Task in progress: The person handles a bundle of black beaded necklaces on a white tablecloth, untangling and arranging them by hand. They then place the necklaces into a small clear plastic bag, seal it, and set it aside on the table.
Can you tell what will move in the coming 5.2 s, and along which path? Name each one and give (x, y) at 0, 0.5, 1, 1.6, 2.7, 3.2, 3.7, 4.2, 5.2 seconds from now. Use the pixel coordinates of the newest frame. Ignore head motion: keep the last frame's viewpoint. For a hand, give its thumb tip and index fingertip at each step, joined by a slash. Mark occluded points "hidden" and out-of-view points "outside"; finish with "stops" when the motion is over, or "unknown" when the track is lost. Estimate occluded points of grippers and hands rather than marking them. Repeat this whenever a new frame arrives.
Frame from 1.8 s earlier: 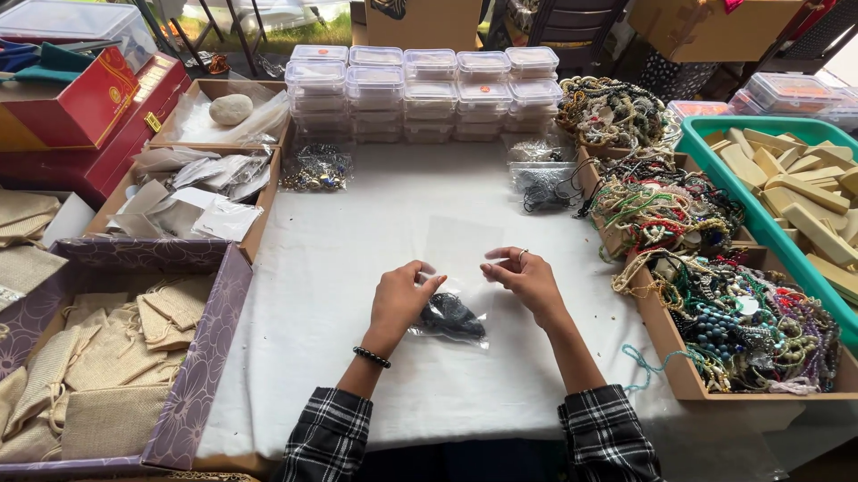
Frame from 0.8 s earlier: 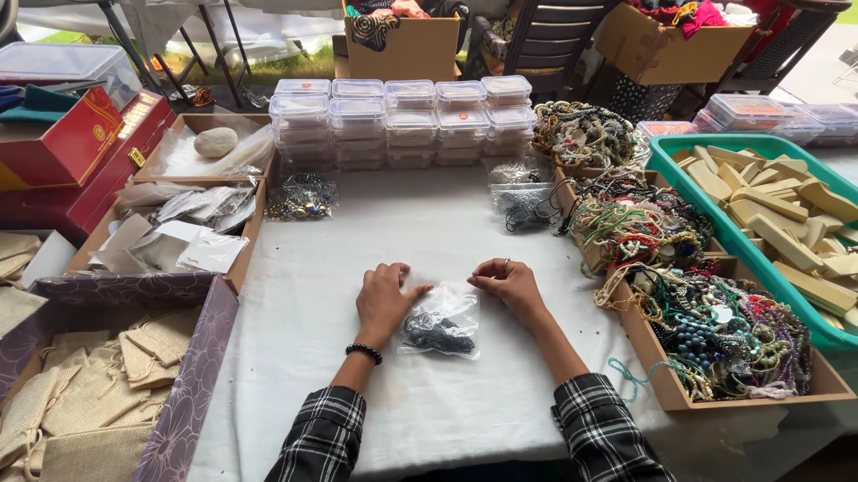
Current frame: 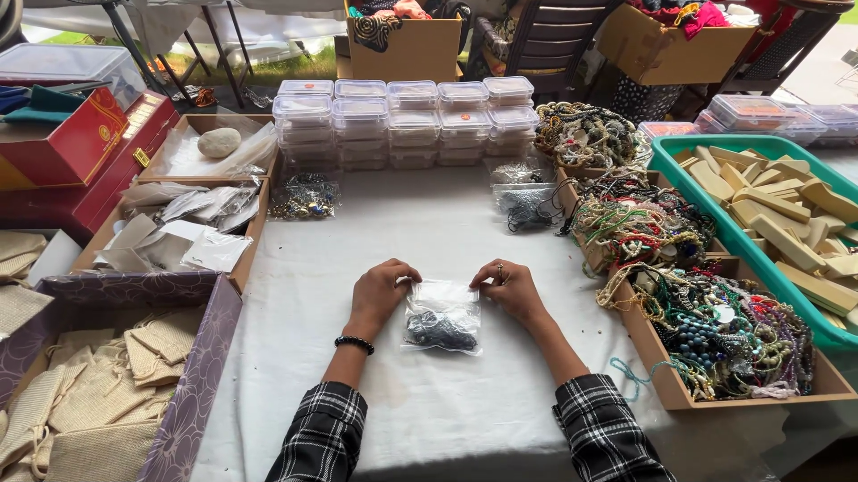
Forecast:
clear plastic bag of black necklaces: (442, 319) (442, 320) (442, 319) (444, 318) (442, 291) stops
left hand: (412, 283)/(418, 282) (404, 283)/(416, 285) (425, 299)/(413, 274) (426, 291)/(424, 280) (423, 273)/(427, 269) (423, 275)/(427, 270) (422, 281)/(430, 272) (423, 305)/(434, 276) (418, 277)/(426, 271)
right hand: (478, 288)/(473, 285) (484, 292)/(470, 290) (470, 309)/(467, 285) (472, 292)/(474, 282) (475, 278)/(468, 278) (475, 281)/(474, 285) (478, 284)/(468, 272) (478, 297)/(468, 292) (474, 282)/(487, 287)

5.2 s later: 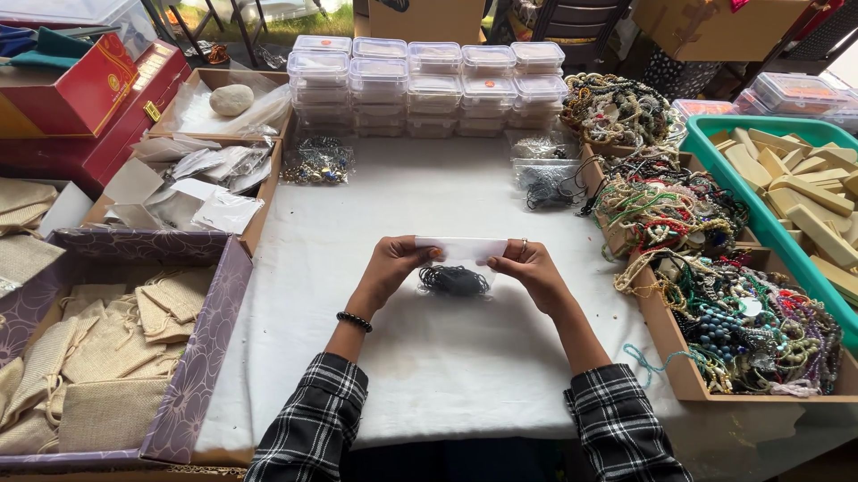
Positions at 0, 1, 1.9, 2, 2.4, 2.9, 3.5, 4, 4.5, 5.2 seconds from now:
clear plastic bag of black necklaces: (456, 270) (456, 274) (458, 275) (460, 275) (461, 276) (459, 279) (467, 277) (466, 280) (467, 276) (459, 292)
left hand: (434, 253)/(442, 247) (440, 257)/(450, 249) (444, 263)/(451, 262) (446, 265)/(453, 261) (417, 286)/(455, 271) (414, 277)/(446, 276) (453, 267)/(463, 267) (456, 283)/(468, 265) (455, 278)/(460, 267) (461, 272)/(472, 276)
right hand: (491, 261)/(504, 267) (491, 268)/(483, 258) (488, 268)/(478, 252) (490, 267)/(479, 247) (502, 282)/(474, 275) (484, 282)/(466, 282) (505, 275)/(472, 275) (500, 269)/(476, 261) (471, 292)/(473, 280) (479, 279)/(479, 276)

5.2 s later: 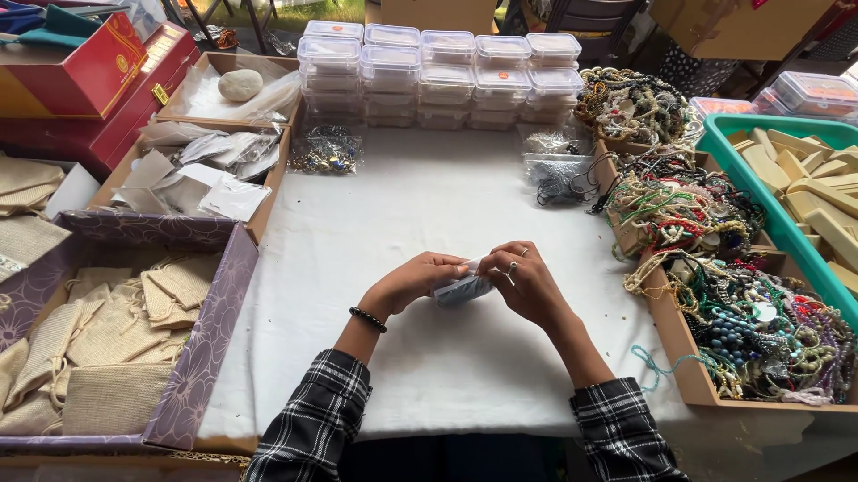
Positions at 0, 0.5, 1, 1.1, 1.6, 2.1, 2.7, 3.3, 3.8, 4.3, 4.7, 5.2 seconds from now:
clear plastic bag of black necklaces: (464, 287) (470, 286) (477, 261) (478, 262) (475, 254) (478, 262) (483, 262) (451, 227) (478, 234) (481, 242) (486, 239) (444, 231)
left hand: (466, 266)/(477, 270) (476, 280)/(484, 280) (465, 258)/(481, 254) (466, 258)/(480, 253) (460, 249)/(478, 242) (465, 254)/(481, 249) (470, 255)/(484, 250) (436, 232)/(451, 221) (468, 249)/(476, 229) (464, 246)/(466, 234) (465, 249)/(459, 235) (426, 242)/(406, 221)
right hand: (484, 274)/(485, 271) (487, 265)/(485, 258) (524, 229)/(504, 228) (517, 230)/(503, 229) (520, 232)/(508, 233) (519, 235)/(507, 236) (515, 235)/(508, 243) (469, 275)/(470, 271) (487, 258)/(485, 258) (501, 244)/(503, 219) (514, 227)/(513, 217) (494, 230)/(494, 214)

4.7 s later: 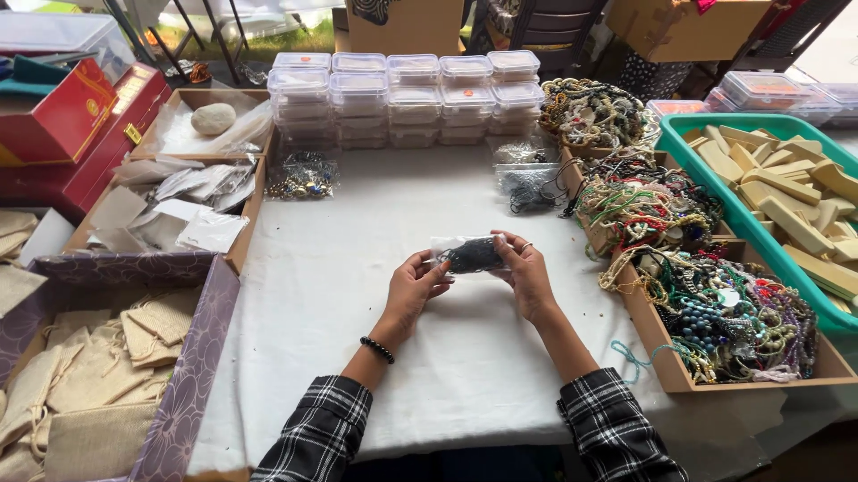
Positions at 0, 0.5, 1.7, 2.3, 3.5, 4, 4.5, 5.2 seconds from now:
clear plastic bag of black necklaces: (469, 254) (454, 247) (586, 219) (554, 218) (567, 206) stops
left hand: (448, 265)/(442, 251) (410, 260)/(390, 240) (393, 268)/(393, 242) (395, 268)/(395, 242) (397, 267)/(399, 242) (405, 268)/(408, 247) (410, 267)/(416, 252) (414, 270)/(419, 256)
right hand: (494, 242)/(494, 231) (475, 245)/(475, 229) (523, 254)/(498, 244) (477, 241)/(483, 220) (508, 218)/(515, 206) (575, 206)/(557, 178) (645, 168)/(649, 165) (560, 188)/(538, 181)

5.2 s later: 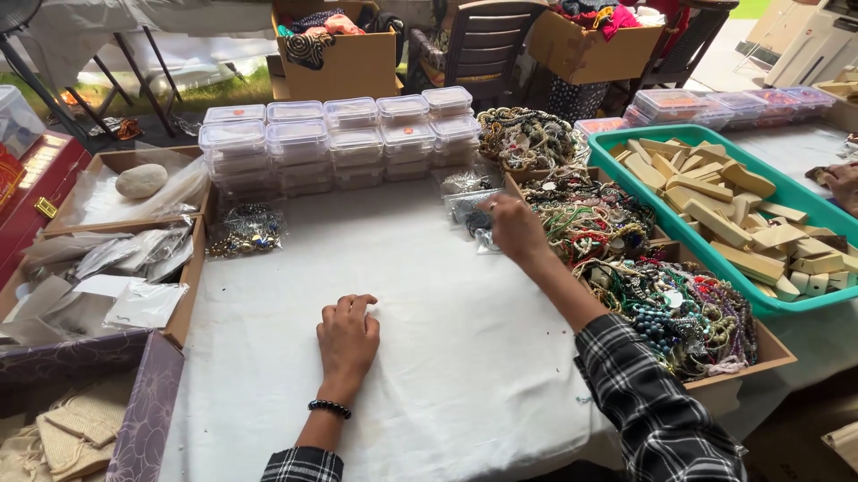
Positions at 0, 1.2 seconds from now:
left hand: (367, 318)/(370, 302) (380, 319)/(392, 306)
right hand: (501, 211)/(479, 207) (505, 212)/(500, 197)

